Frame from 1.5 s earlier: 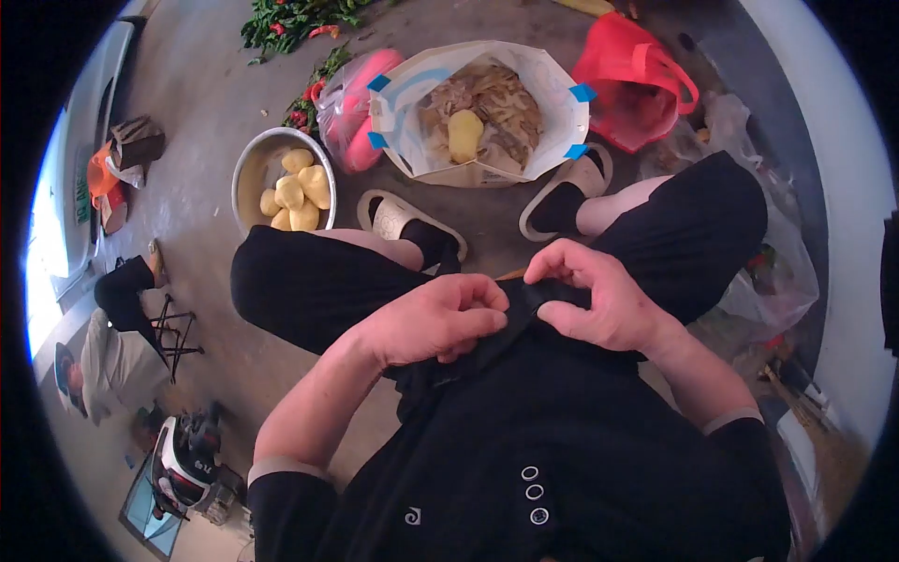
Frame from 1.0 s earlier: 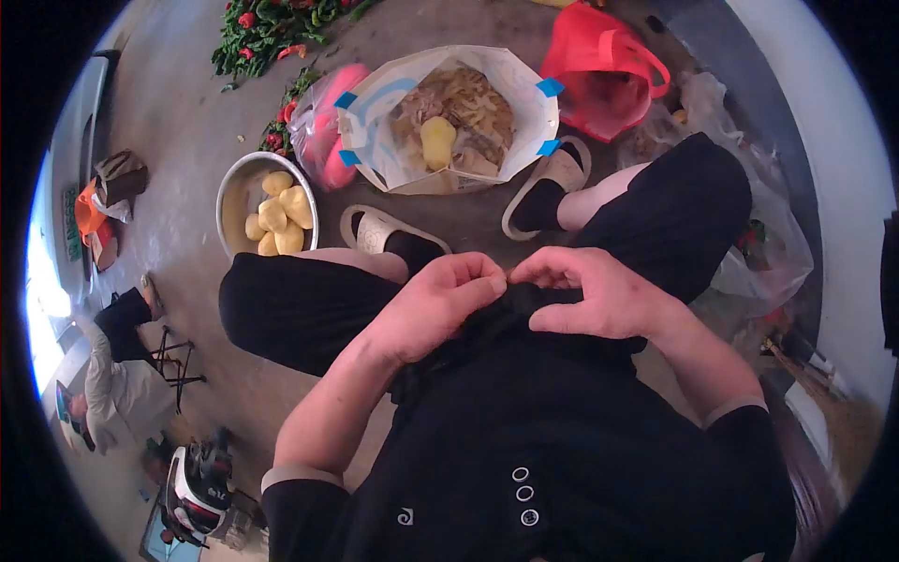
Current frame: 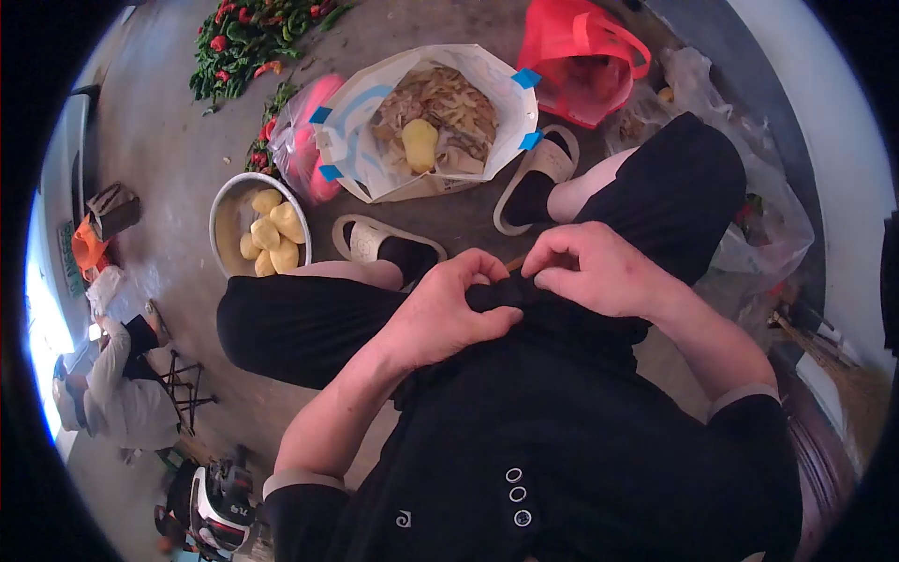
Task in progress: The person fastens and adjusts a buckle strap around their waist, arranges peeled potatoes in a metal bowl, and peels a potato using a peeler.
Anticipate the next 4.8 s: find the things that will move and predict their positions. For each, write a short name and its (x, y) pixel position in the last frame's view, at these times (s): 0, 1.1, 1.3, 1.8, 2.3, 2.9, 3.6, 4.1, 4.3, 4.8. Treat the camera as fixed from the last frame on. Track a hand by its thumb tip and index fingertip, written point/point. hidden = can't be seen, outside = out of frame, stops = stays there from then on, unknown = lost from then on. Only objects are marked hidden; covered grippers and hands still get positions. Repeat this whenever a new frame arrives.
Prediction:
large peeled potato: (419, 145) (419, 145) (419, 145) (419, 145) (419, 145) (419, 145) (420, 133) (379, 123) (362, 164) (395, 171)
metal peeler: (461, 138) (461, 138) (461, 138) (461, 138) (461, 138) (461, 138) (443, 93) (425, 49) (454, 87) (400, 141)
left hand: (520, 317)/(504, 284) (547, 307)/(526, 274) (544, 302)/(525, 272) (526, 319)/(505, 300) (503, 367)/(485, 335) (298, 182)/(297, 169) (437, 142)/(395, 129) (379, 134)/(385, 96) (375, 173)/(372, 118) (417, 173)/(401, 131)
right hand: (545, 280)/(534, 272) (572, 255)/(564, 254) (570, 251)/(564, 250) (614, 255)/(614, 251) (649, 320)/(638, 316) (477, 123)/(473, 116) (466, 146)/(472, 142) (451, 79)/(458, 63) (467, 102)/(469, 86) (443, 159)/(442, 144)

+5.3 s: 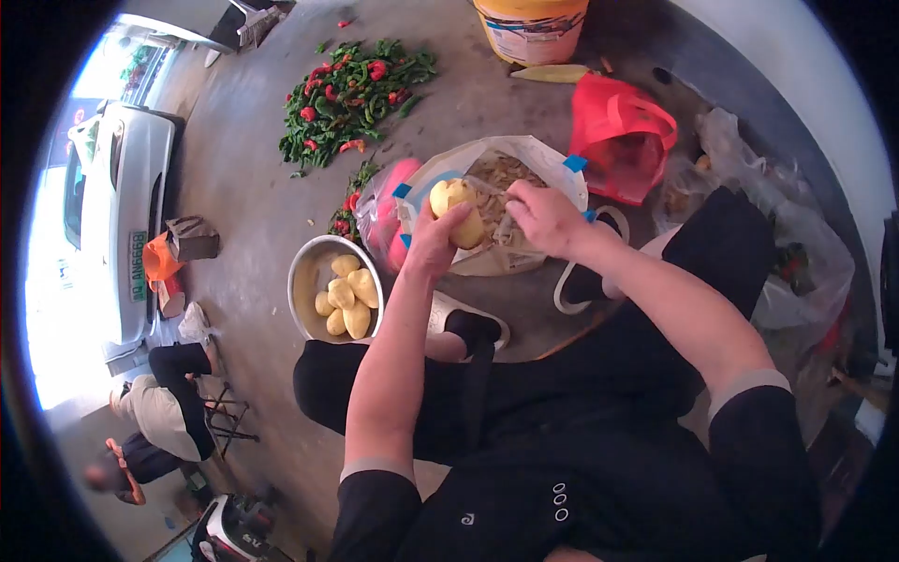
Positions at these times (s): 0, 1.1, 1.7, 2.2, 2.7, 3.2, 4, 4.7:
large peeled potato: (458, 211) (477, 222) (481, 221) (472, 216) (469, 215) (477, 225) (475, 206) (469, 215)
metal peeler: (489, 188) (512, 207) (498, 208) (516, 186) (481, 209) (520, 199) (502, 159) (479, 191)
left hand: (466, 205)/(459, 185) (498, 236)/(476, 212) (497, 239)/(468, 203) (497, 231)/(467, 203) (493, 229)/(464, 199) (491, 233)/(474, 206) (478, 208)/(452, 194) (485, 230)/(461, 223)
right hand: (513, 204)/(513, 198) (521, 212)/(526, 211) (515, 214)/(520, 215) (525, 201)/(528, 200) (504, 219)/(506, 220) (523, 200)/(525, 201) (509, 176)/(503, 183) (503, 205)/(505, 204)

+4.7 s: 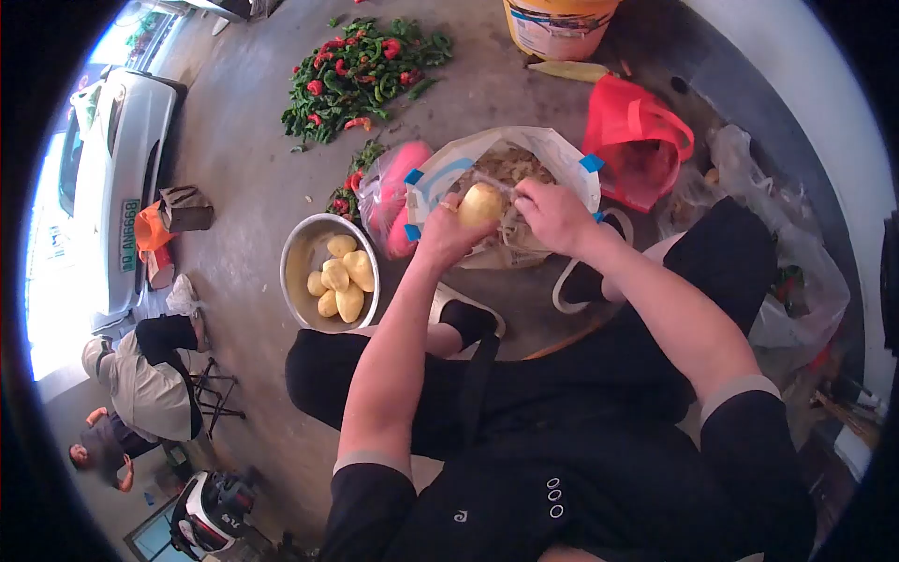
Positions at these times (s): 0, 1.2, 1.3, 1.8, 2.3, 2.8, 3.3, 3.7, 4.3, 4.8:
large peeled potato: (480, 207) (492, 217) (490, 213) (488, 216) (490, 214) (492, 216) (481, 211) (496, 212) (316, 285) (327, 320)
metal peeler: (494, 183) (522, 203) (526, 180) (513, 212) (519, 219) (528, 192) (529, 174) (525, 168) (504, 167) (557, 122)
left hand: (496, 223)/(470, 214) (509, 234)/(490, 213) (507, 226)/(491, 208) (498, 221)/(495, 200) (504, 236)/(491, 198) (487, 235)/(481, 195) (477, 207)/(488, 208) (497, 228)/(467, 194) (337, 277)/(310, 274) (434, 201)/(426, 214)
right hand: (518, 199)/(519, 198) (529, 201)/(537, 205) (538, 192)/(545, 197) (524, 201)/(527, 206) (531, 210)/(536, 212) (542, 201)/(547, 203) (541, 198)/(546, 199) (540, 185)/(544, 182) (514, 189)/(522, 183) (571, 138)/(577, 135)

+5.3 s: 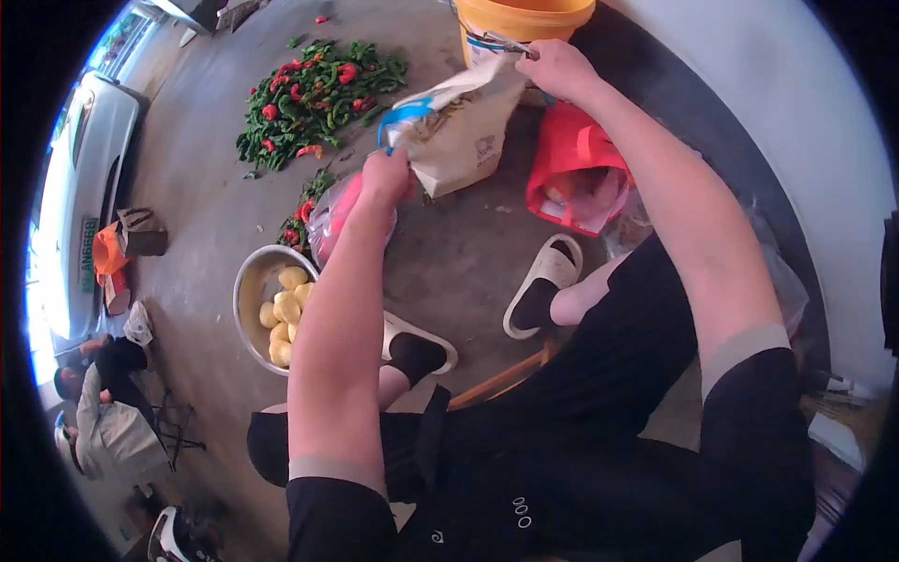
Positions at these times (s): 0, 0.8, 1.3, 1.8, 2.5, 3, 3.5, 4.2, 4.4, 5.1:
large peeled potato: (281, 353) (281, 353) (273, 351) (259, 338) (455, 234) stops
metal peeler: (500, 44) (505, 121) (512, 152) (438, 199) (442, 229) (506, 171) (571, 106) (615, 134) (608, 171) hidden
white paper bag with blue handles, holding peels: (455, 129) (438, 117) stops
metal bowl of peeled potatoes: (275, 308) (275, 308) (275, 308) (275, 308) (291, 302) (267, 307) (439, 265) (475, 249) stops
left hand: (406, 147)/(407, 166) (189, 354)/(190, 342) (291, 352)/(265, 358) (267, 312)/(246, 304) (286, 355)/(295, 357) (263, 373)/(261, 367) (372, 303)/(373, 292) (400, 222)/(388, 207) (383, 195)/(387, 179) (313, 210)/(331, 193)
right hand: (518, 61)/(531, 67) (526, 139)/(532, 137) (530, 173)/(533, 172) (455, 217)/(458, 215) (455, 247)/(459, 241) (525, 202)/(526, 198) (589, 154)/(586, 137) (630, 167)/(626, 156) (626, 190)/(618, 193) (567, 208)/(575, 200)

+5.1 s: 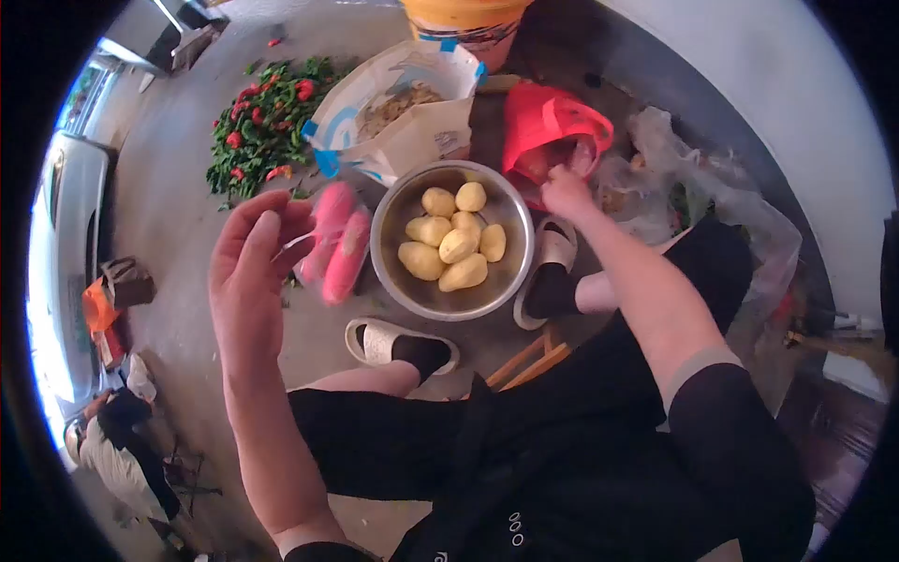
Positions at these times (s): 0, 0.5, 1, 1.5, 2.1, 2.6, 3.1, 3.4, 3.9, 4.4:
left hand: (265, 211)/(284, 192) (270, 193)/(288, 175) (269, 194)/(285, 176) (196, 207)/(207, 182) (201, 207)/(213, 182) (213, 193)/(228, 165) (202, 208)/(218, 178) (215, 199)/(232, 172) (249, 185)/(264, 164) (329, 187)/(338, 175)
right hand: (546, 184)/(553, 174) (513, 244)/(523, 246) (511, 249)/(518, 252) (517, 247)/(518, 246) (527, 195)/(535, 193) (488, 211)/(488, 201) (548, 171)/(553, 173) (549, 167)/(553, 169) (549, 149)/(548, 154) (581, 130)/(581, 137)

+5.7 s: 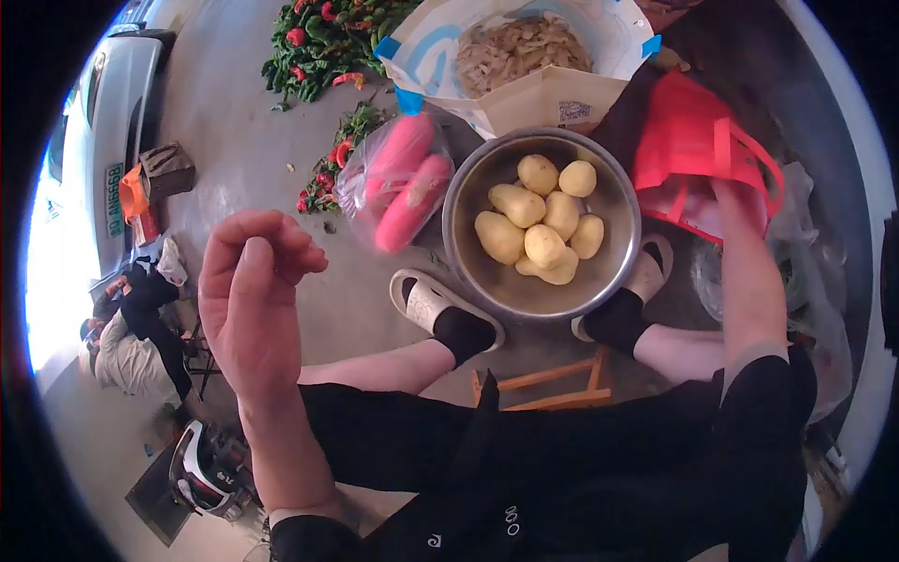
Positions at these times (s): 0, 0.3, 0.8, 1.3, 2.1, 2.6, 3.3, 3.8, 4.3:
metal peeler: hidden hidden (657, 214) (602, 260) (514, 276) (516, 263) (547, 233) (563, 217) hidden
brown-skinned potato: hidden hidden (622, 234) (491, 267) (491, 264) (501, 262) (505, 251) (529, 267) (523, 265)
left hand: (247, 247)/(271, 212) (290, 230)/(312, 204) (581, 251)/(572, 232) (459, 241)/(503, 241) (446, 241)/(499, 235) (483, 244)/(506, 233) (480, 234)/(506, 226) (520, 260)/(539, 242) (516, 254)/(533, 242)
right hand: (709, 153)/(729, 146) (710, 153)/(735, 145) (624, 233)/(636, 230) (591, 292)/(602, 267) (536, 304)/(539, 297) (533, 286)/(542, 283) (570, 260)/(571, 259) (569, 232)/(565, 232) (595, 212)/(590, 208)

